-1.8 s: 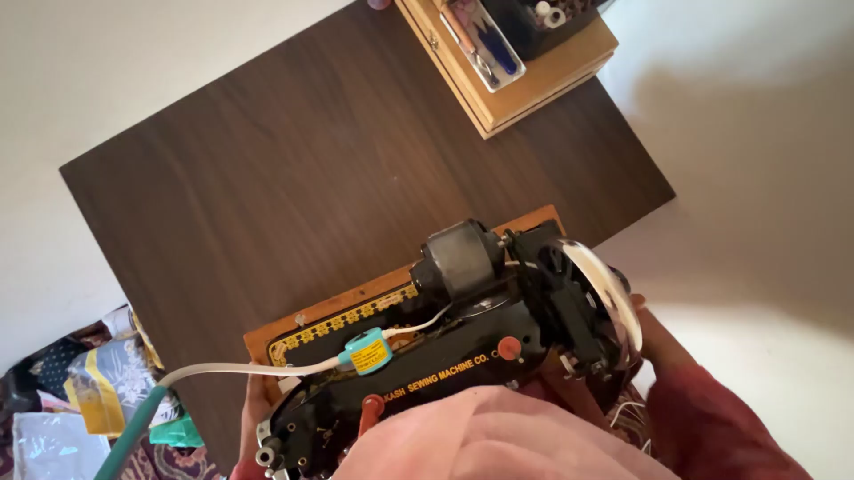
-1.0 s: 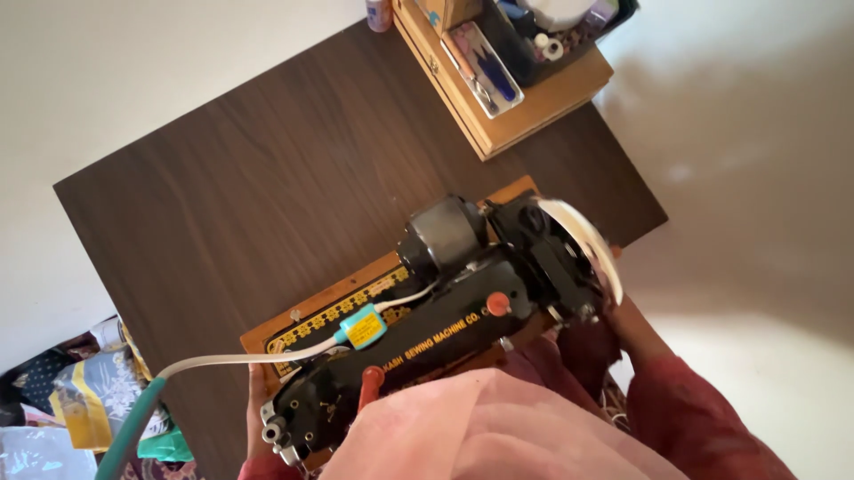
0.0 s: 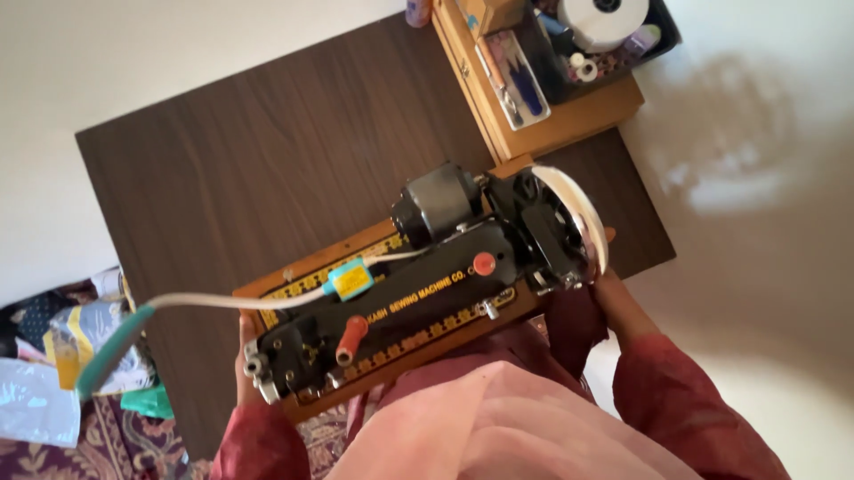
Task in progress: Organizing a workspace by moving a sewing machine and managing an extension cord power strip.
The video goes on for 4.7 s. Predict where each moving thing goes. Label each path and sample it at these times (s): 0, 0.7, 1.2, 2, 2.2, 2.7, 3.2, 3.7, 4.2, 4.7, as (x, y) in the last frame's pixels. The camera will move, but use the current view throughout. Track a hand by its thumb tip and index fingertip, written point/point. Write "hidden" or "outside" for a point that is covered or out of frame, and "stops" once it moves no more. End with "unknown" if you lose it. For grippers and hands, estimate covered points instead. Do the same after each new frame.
black sewing machine on wooden base: (420, 291) (420, 263) (431, 258) (423, 250) (420, 253) (413, 274) (378, 299) (368, 299) (360, 300) (351, 304)
maroon cloth: (574, 320) (568, 301) (572, 290) (563, 297) (561, 301) (559, 306) (538, 322) (535, 322) (532, 321) (534, 329)
left hand: (270, 243)/(293, 233) (244, 357)/(254, 339) (254, 405)/(270, 371) (256, 374)/(266, 351) (252, 354)/(268, 340) (259, 364)/(268, 352) (237, 388)/(250, 379) (229, 388)/(241, 374) (223, 382)/(234, 371) (221, 378)/(227, 372)
right hand: (590, 257)/(575, 258) (590, 263)/(576, 259) (590, 250)/(574, 249) (586, 259)/(569, 260) (584, 263)/(566, 264) (580, 269)/(559, 269) (563, 289)/(547, 280) (556, 288)/(543, 277) (555, 291)/(543, 277) (554, 301)/(546, 281)

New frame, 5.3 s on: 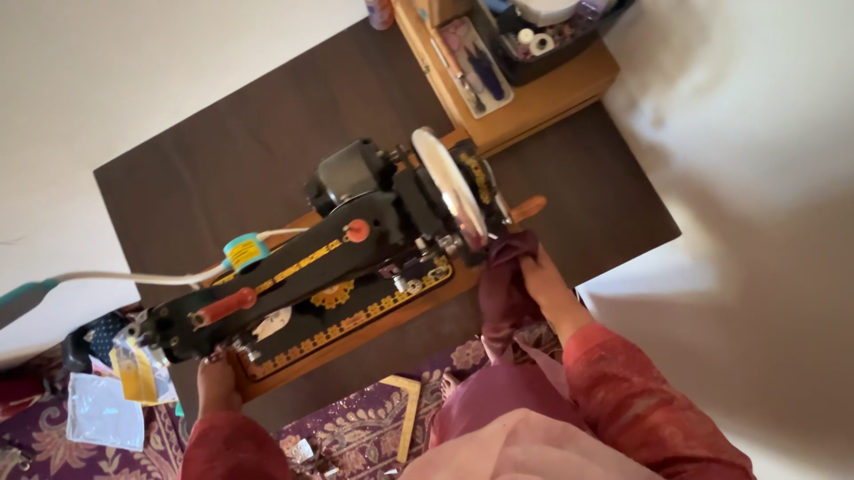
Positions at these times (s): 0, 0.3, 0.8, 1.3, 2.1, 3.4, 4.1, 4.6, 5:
black sewing machine on wooden base: (328, 267) (338, 257) (341, 241) (345, 226) (346, 226) (347, 234) (350, 235) (321, 243) (321, 243)
maroon cloth: (506, 287) (513, 277) (538, 264) (549, 303) (538, 285) (537, 286) (540, 285) (521, 316) (442, 379)
white power cord with black plug: hidden hidden (490, 218) (507, 220) (504, 211) (508, 216) (510, 218) (495, 237) (495, 237)
left hand: (218, 341)/(228, 344) (225, 333)/(236, 331) (230, 361)/(238, 344) (260, 362)/(254, 346) (273, 361)/(249, 346) (262, 374)/(254, 356) (266, 372)/(257, 355) (288, 375)/(247, 384) (361, 396)/(344, 370)
right hand: (522, 255)/(518, 235) (532, 245)/(529, 236) (571, 248)/(561, 239) (556, 271)/(548, 250) (529, 243)/(526, 226) (533, 243)/(533, 226) (535, 246)/(533, 226) (525, 300)/(508, 273) (449, 366)/(429, 350)

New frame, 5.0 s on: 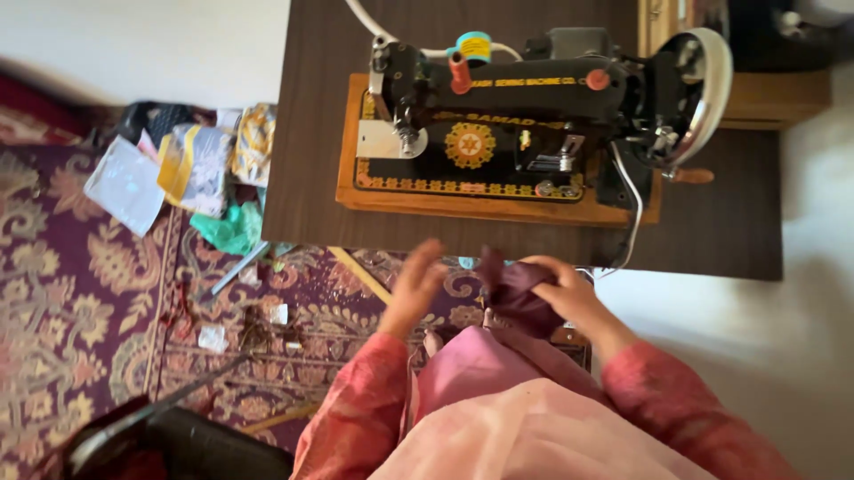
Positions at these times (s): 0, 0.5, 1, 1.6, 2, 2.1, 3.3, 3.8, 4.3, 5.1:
maroon cloth: (520, 296) (474, 314) (434, 306) (499, 298) (543, 269) (583, 258) (671, 63) (666, 144) (648, 263) (597, 281)
white power cord with black plug: (636, 207) (636, 207) (636, 207) (636, 207) (636, 207) (636, 207) (574, 230) stops
left hand: (442, 269)/(433, 243) (469, 318)/(464, 303) (414, 296)/(401, 271) (474, 295)/(481, 277) (526, 276)/(517, 263) (522, 270)/(502, 240) (572, 200)/(595, 178) stops
right hand: (534, 288)/(522, 266) (475, 297)/(464, 280) (440, 325)/(445, 265) (495, 285)/(501, 262) (556, 278)/(570, 248) (597, 265)/(614, 234) (662, 104)/(658, 54) (629, 165)/(618, 159) (647, 241)/(628, 236) (603, 243)/(634, 194)

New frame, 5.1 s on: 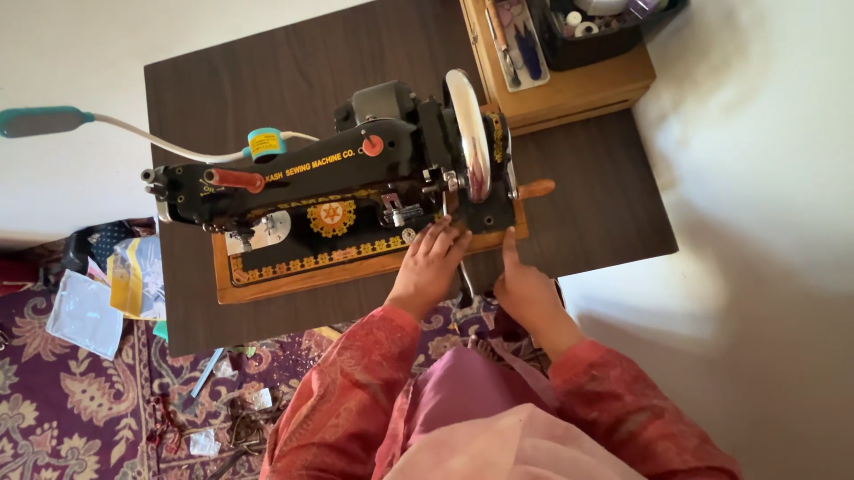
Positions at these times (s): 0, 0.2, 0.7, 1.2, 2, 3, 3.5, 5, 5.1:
maroon cloth: (508, 320) (509, 316) (451, 236) (453, 249) (450, 274) (443, 272) (529, 276) (433, 240) (430, 239)
white power cord with black plug: (466, 277) (467, 275) (438, 267) (423, 263) (419, 265) (413, 259) (467, 239) (452, 246) (452, 246)
left hand: (452, 258)/(466, 231) (445, 262)/(460, 240) (425, 250)/(433, 229) (420, 245)/(430, 226) (415, 246)/(433, 224) (417, 248)/(432, 228) (468, 285)/(479, 261) (366, 291)/(358, 284) (373, 293)/(365, 284)
right hand: (504, 280)/(516, 227) (506, 274)/(517, 229) (448, 225)/(455, 197) (454, 241)/(450, 225) (449, 248)/(443, 237) (442, 240)/(443, 230) (542, 270)/(539, 248) (432, 227)/(429, 224) (431, 226)/(430, 225)

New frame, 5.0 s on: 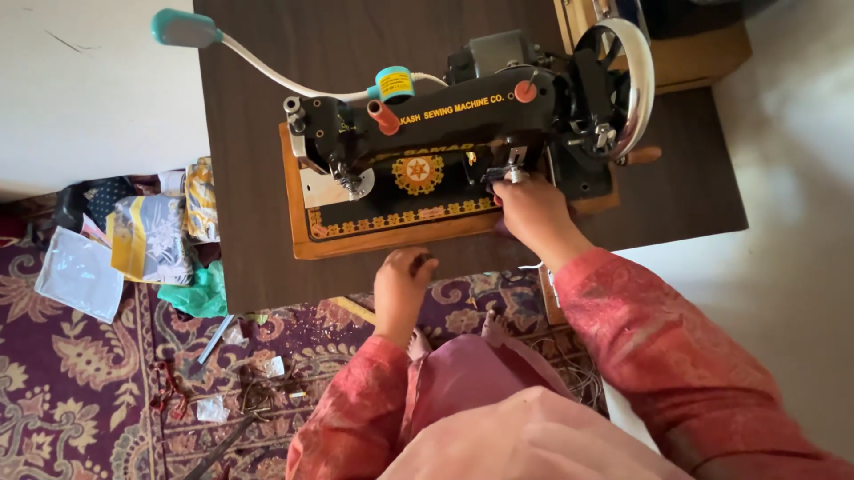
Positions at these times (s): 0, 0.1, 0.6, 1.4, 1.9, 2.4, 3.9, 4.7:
maroon cloth: (504, 213) (500, 212) (478, 194) (534, 293) (554, 263) (592, 169) (618, 144) (433, 182)
left hand: (435, 260)/(426, 252) (443, 263)/(433, 253) (441, 257)/(431, 249) (520, 195)/(505, 191) (507, 206)/(494, 191) (462, 235)/(454, 219) (444, 241)/(435, 226) (331, 306)/(314, 288)
right hand: (506, 199)/(501, 196) (504, 198)/(501, 197) (485, 220)/(481, 191) (551, 306)/(535, 286) (574, 265)/(566, 242) (604, 177)/(586, 152) (637, 154)/(633, 136) (378, 184)/(387, 163)

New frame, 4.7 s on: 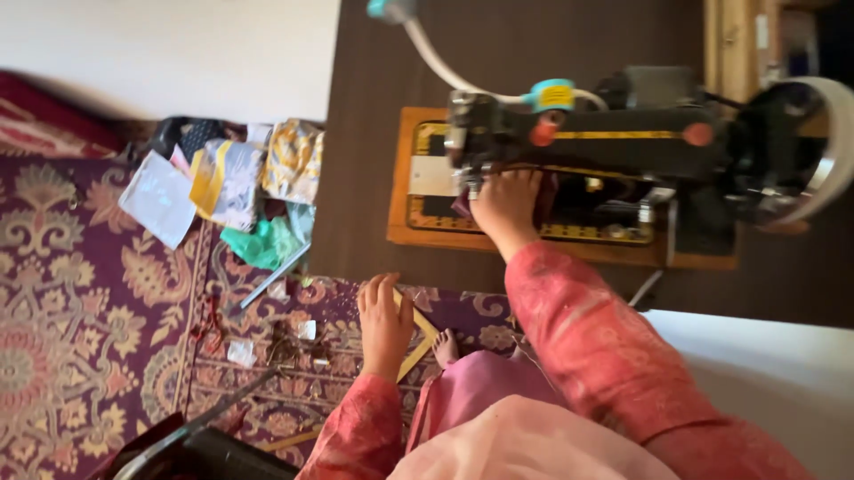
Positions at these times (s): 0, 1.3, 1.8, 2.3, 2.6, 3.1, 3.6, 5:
maroon cloth: (534, 197) (442, 205) (508, 281) (521, 347) (547, 348) (522, 209) (420, 216) (662, 436)
white power cord with black plug: (647, 285) (647, 285) (647, 285) (647, 285) (647, 285) (647, 285) (647, 285) (640, 260)
left hand: (404, 295)/(393, 274) (392, 260)/(386, 240) (403, 267)/(398, 249) (454, 248)/(448, 225) (497, 213)/(500, 203) (330, 231)/(341, 236) (322, 230)/(333, 231) (590, 303)/(595, 269)
right hand: (477, 186)/(491, 167) (453, 210)/(441, 213) (505, 272)/(502, 276) (517, 332)/(505, 333) (552, 339)/(541, 338) (522, 219)/(527, 192) (407, 241)/(392, 224) (706, 442)/(702, 429)

